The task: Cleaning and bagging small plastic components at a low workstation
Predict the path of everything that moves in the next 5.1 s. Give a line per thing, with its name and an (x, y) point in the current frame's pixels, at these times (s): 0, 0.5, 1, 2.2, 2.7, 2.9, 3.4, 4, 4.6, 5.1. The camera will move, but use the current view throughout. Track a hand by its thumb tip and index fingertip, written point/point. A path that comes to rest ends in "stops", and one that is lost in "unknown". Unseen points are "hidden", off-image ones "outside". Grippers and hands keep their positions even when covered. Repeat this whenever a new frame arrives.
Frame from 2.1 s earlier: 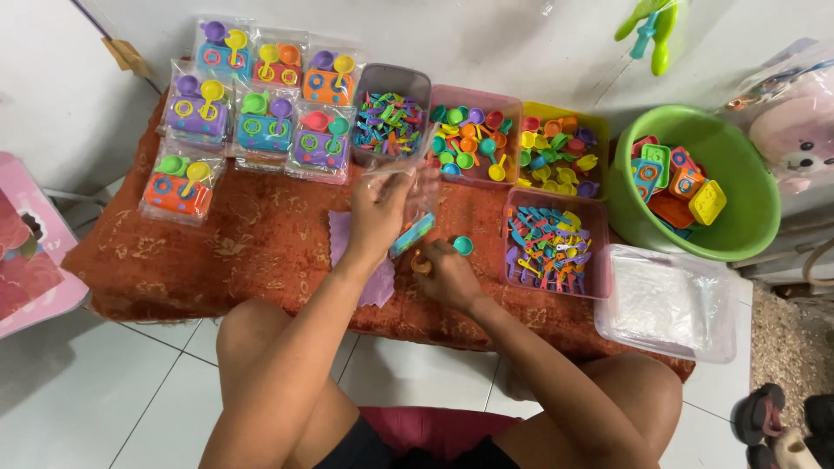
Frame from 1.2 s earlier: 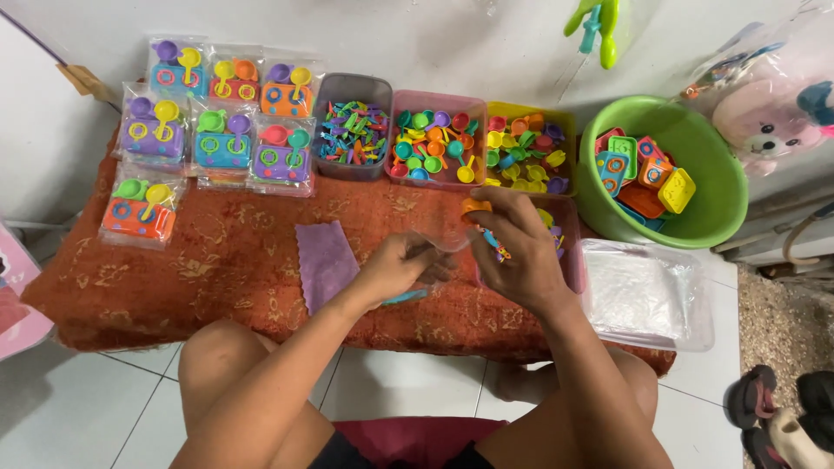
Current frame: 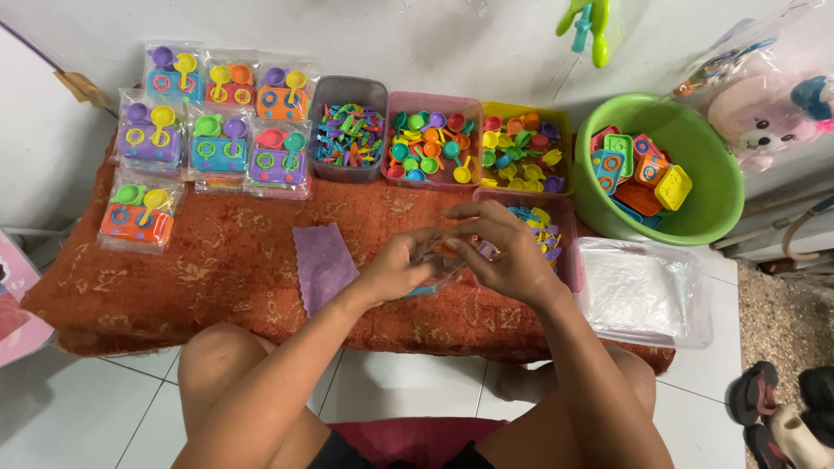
clear bag with blue toy stove: (434, 264) (434, 262) (436, 260) (448, 247) (453, 242) (456, 238) (441, 236) (392, 220) (391, 273) (437, 367)
orange toy pot: (447, 248) (452, 238) (450, 240) (455, 231) (469, 231) (478, 229) (448, 245) (401, 210) (405, 279) (449, 387)
teal toy pan: (446, 266) (446, 266) (446, 266) (446, 266) (446, 266) (446, 266) (446, 266) (419, 252) (469, 252) (518, 253)
left hand: (451, 268)/(459, 252) (451, 265)/(434, 265) (455, 261)/(431, 266) (441, 254)/(445, 250) (450, 277)/(449, 252) (447, 281)/(448, 263) (439, 270)/(439, 249) (403, 232)/(398, 213) (391, 278)/(390, 281) (434, 393)/(439, 382)
right hand: (452, 243)/(449, 236) (458, 237)/(456, 228) (455, 232)/(454, 227) (450, 238)/(476, 173) (477, 214)/(483, 208) (486, 207)/(491, 202) (457, 239)/(462, 211) (426, 252)/(431, 242) (477, 246)/(485, 239) (535, 238)/(532, 223)

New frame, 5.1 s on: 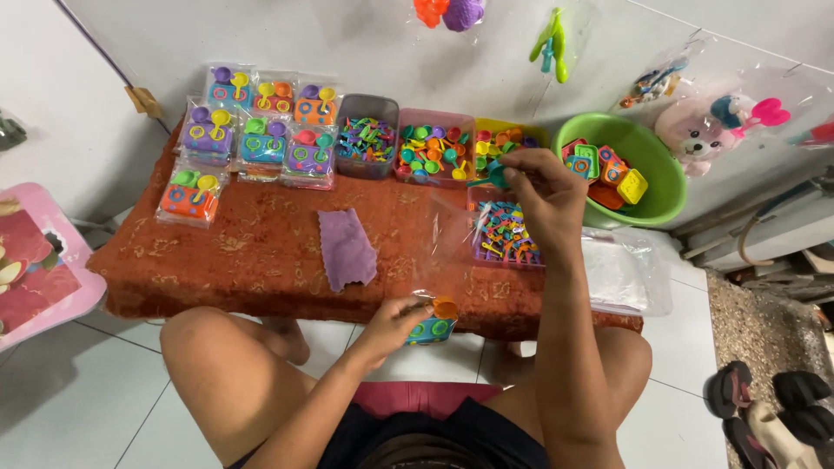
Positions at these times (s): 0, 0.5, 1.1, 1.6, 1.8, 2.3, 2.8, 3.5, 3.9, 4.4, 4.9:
clear bag with blue toy stove: (437, 293) (442, 298) (453, 291) (453, 321) (453, 327) (452, 320) (446, 303) (457, 299) (444, 296) (445, 303) (459, 300)
orange toy pot: (446, 309) (447, 311) (459, 309) (466, 333) (470, 334) (466, 324) (458, 305) (470, 314) (454, 317) (458, 319) (474, 322)
teal toy pan: (496, 173) (460, 223) (437, 288) (441, 309) (445, 309) (440, 316) (429, 305) (440, 315) (428, 320) (430, 322) (444, 321)
left hand: (434, 310)/(438, 308) (436, 315)/(434, 280) (442, 315)/(443, 278) (448, 339)/(456, 313) (454, 358)/(460, 323) (447, 352)/(451, 316) (457, 346)/(439, 289) (457, 317)/(457, 297) (435, 302)/(448, 304) (429, 307)/(439, 303) (428, 304)/(416, 292)
right hand: (508, 170)/(506, 156) (463, 215)/(454, 207) (522, 217)/(510, 182) (449, 315)/(455, 295) (457, 305)/(459, 293) (464, 300)/(466, 284) (463, 323)/(474, 285) (475, 304)/(477, 299) (465, 301)/(467, 296) (477, 304)/(480, 297) (495, 306)/(503, 301)

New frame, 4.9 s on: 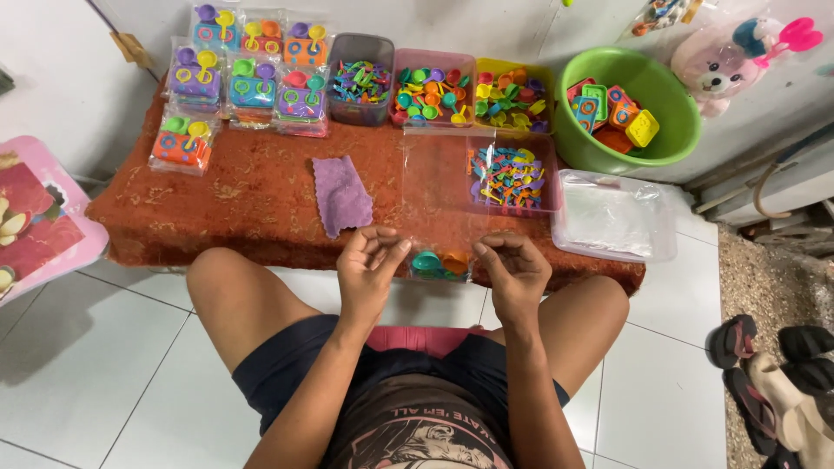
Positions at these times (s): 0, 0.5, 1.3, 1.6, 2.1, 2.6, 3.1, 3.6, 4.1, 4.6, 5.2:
clear bag with blue toy stove: (440, 241) (437, 241) (445, 262) (439, 248) (436, 258) (420, 234) (238, 131) (176, 137) (173, 120) (178, 130) (175, 123)
orange toy pot: (455, 263) (448, 258) (463, 255) (458, 234) (454, 252) (433, 224) (246, 110) (183, 124) (176, 113) (179, 122) (179, 104)
teal toy pan: (426, 263) (421, 257) (428, 253) (422, 236) (423, 248) (404, 223) (218, 112) (161, 123) (156, 113) (160, 121) (162, 103)
left hand: (407, 245)/(396, 234) (413, 249)/(411, 235) (442, 289)/(438, 263) (435, 273)/(424, 250) (429, 276)/(420, 255) (402, 248)/(391, 230) (217, 135)/(206, 126) (153, 133)/(142, 129) (193, 134)/(143, 103) (202, 157)/(139, 114) (210, 113)/(124, 74)
right hand: (478, 247)/(486, 242) (461, 254)/(468, 246) (483, 235)/(490, 223) (450, 268)/(467, 225) (475, 234)/(470, 233) (425, 251)/(438, 226) (393, 213)/(405, 191) (392, 206)/(402, 189) stops

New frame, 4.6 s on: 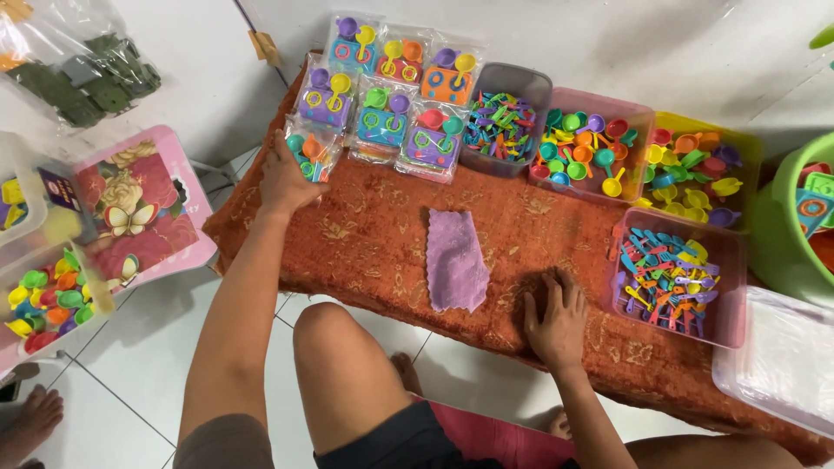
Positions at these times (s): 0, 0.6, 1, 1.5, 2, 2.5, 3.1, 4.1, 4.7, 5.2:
purple wiping cloth: (456, 261) (456, 261) (456, 255) (504, 253) (504, 259) (503, 257) (502, 259) (559, 329) (587, 388) (593, 379)
blue toy stove with red burners: (812, 211) (812, 211) (812, 211) (812, 211) (812, 211) (812, 211) outside (577, 347) (587, 427) (586, 425)
left hand: (328, 186)/(277, 135) (348, 163)/(272, 116) (449, 235)/(436, 224) (504, 247)/(490, 238) (497, 260)/(491, 246) (497, 258)/(491, 247) (495, 257)/(490, 247) (585, 346)/(566, 318) (590, 435)/(576, 397) outside/(596, 415)
right hand: (525, 293)/(545, 276) (526, 293)/(545, 276) (530, 292)/(551, 275) (565, 296)/(573, 279) (690, 303)/(693, 288) outside outside (592, 340)/(605, 347) (595, 405)/(616, 424) outside/(594, 417)

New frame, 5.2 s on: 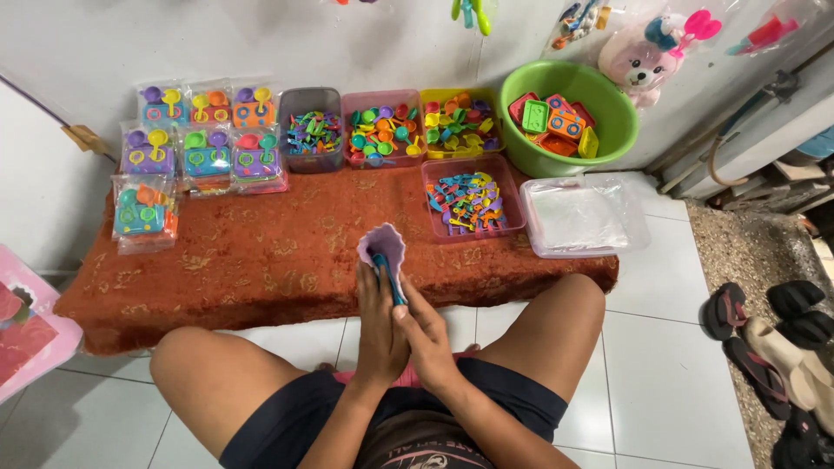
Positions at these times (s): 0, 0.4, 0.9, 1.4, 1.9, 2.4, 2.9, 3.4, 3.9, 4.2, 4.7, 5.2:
purple wiping cloth: (384, 250) (379, 266) (385, 272) (381, 283) (370, 279) (397, 293) (392, 286) (385, 293) (365, 296) (375, 295) (381, 298) (391, 300)
blue toy stove with red burners: (387, 279) (377, 294) (366, 312) (358, 311) (349, 310) (370, 307) (369, 304) hidden hidden hidden (372, 302) (386, 336)
left hand: (402, 310)/(383, 264) (377, 303)/(394, 297) (363, 297)/(388, 319) (369, 304)/(394, 290) (375, 309)/(385, 282) (365, 308)/(386, 299) (383, 309)/(395, 304) (389, 306)/(385, 296) (364, 289)/(375, 302) (370, 306)/(383, 309) (387, 308)/(385, 290) (390, 317)/(388, 296)
right hand: (398, 313)/(395, 275) (382, 329)/(383, 279) (380, 333)/(383, 276) (388, 331)/(369, 293) (390, 323)/(380, 286) (414, 292)/(399, 273) (400, 311)/(392, 279) (412, 315)/(395, 296) (382, 342)/(368, 306) (380, 338)/(368, 301) (395, 325)/(391, 290) (397, 319)/(387, 303)

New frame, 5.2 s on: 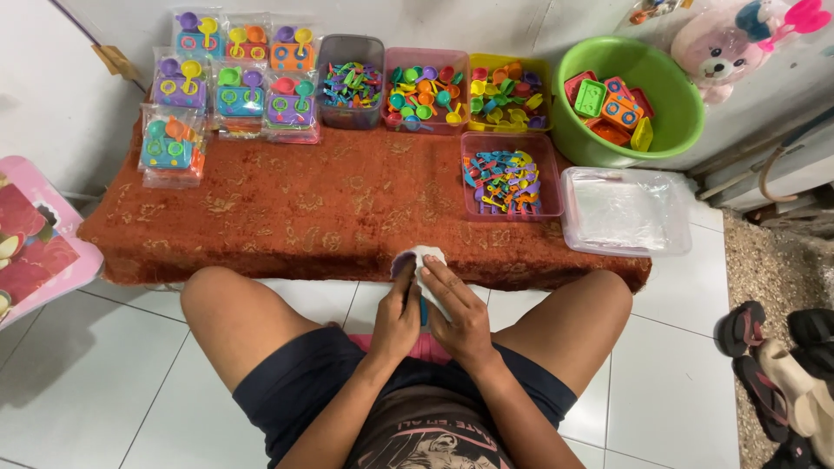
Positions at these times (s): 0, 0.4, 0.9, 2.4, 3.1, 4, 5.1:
purple wiping cloth: (424, 268) (408, 269) (428, 269) (409, 271) (444, 280) (443, 275) (433, 246)
blue toy stove with red burners: (422, 306) (418, 307) (412, 308) (414, 304) (417, 285) (421, 282) (416, 271)
left hand: (417, 286)/(416, 263) (393, 275)/(413, 270) (396, 270)/(423, 283) (407, 281)/(416, 280) (413, 275)/(414, 249) (431, 299)/(428, 273) (427, 287)/(423, 261)
right hand: (427, 289)/(420, 271) (414, 333)/(400, 305) (423, 306)/(407, 281) (440, 294)/(415, 288) (479, 268)/(459, 277) (452, 272)/(443, 304) (437, 282)/(426, 259)

